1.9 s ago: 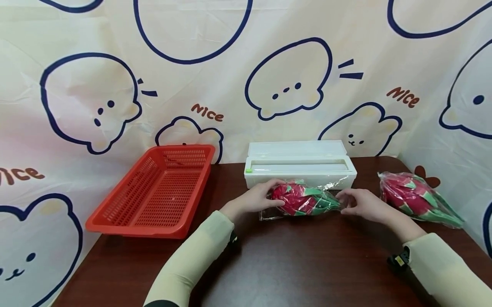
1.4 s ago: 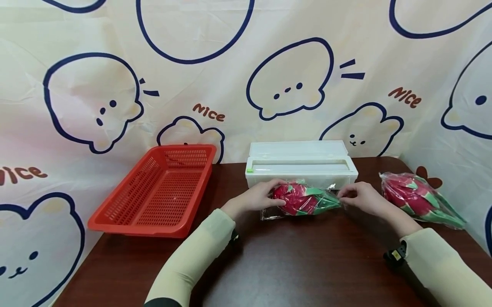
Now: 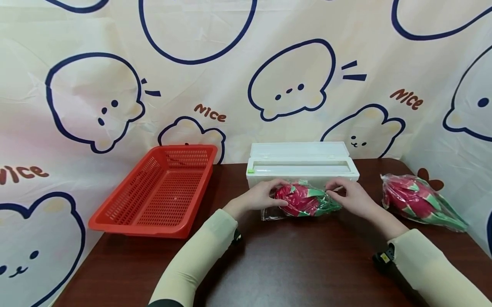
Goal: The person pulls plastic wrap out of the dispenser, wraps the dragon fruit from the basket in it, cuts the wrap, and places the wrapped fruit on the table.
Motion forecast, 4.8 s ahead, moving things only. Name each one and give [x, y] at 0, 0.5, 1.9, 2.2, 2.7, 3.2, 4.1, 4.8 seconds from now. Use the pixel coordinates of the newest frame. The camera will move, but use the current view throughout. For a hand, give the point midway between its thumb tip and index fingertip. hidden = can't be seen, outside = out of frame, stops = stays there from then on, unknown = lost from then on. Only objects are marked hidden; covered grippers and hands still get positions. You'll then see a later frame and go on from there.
left hand: [285, 194] [282, 192] [261, 212] [263, 220] [261, 209] [270, 193] [273, 202] [248, 170]
right hand: [319, 192] [309, 194] [309, 195] [309, 194] [308, 195] [308, 194] [311, 193] [311, 170]

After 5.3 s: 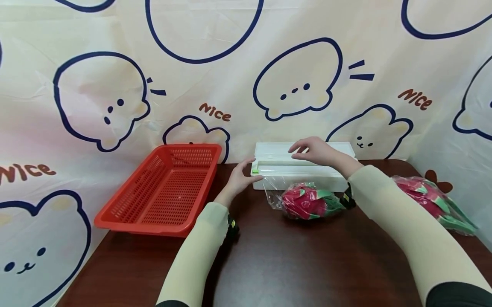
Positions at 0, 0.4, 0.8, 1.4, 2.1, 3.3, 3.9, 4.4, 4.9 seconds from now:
green slide cutter tab: [255, 172] [255, 172] [255, 171] [255, 171] [263, 171] [277, 171] [303, 171] [309, 172] [329, 173]
right hand: [285, 156] [264, 163] [254, 169] [251, 172] [260, 172] [273, 173] [297, 173] [303, 174] [322, 174]

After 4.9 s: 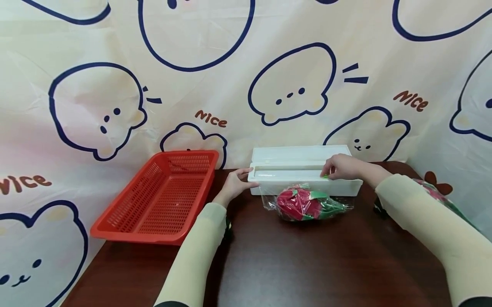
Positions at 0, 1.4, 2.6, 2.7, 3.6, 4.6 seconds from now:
green slide cutter tab: [326, 177] [332, 177] [355, 174] stops
right hand: [319, 178] [326, 178] [349, 176] [349, 176] [342, 177] [341, 181]

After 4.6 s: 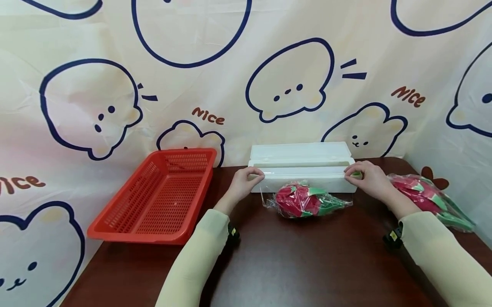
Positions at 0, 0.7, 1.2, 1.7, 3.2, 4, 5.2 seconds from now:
left hand: [259, 176] [269, 177] [283, 183] [287, 187] [290, 189] stops
right hand: [340, 177] [329, 175] [314, 184] [312, 184] [308, 188] [298, 190] [331, 205]

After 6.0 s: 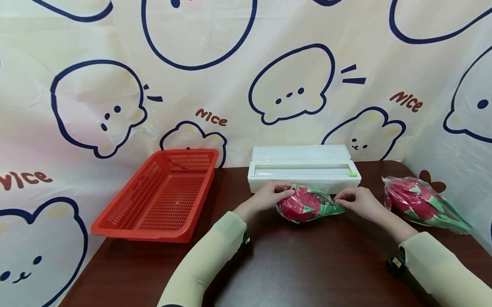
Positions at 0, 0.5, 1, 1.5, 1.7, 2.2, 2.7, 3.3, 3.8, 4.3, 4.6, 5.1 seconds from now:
left hand: [290, 190] [289, 187] [290, 187] [271, 199] [272, 205] [271, 202] [270, 201] [267, 199] [270, 203] [281, 197] stops
right hand: [331, 202] [324, 197] [321, 207] [322, 207] [322, 206] [321, 205] stops

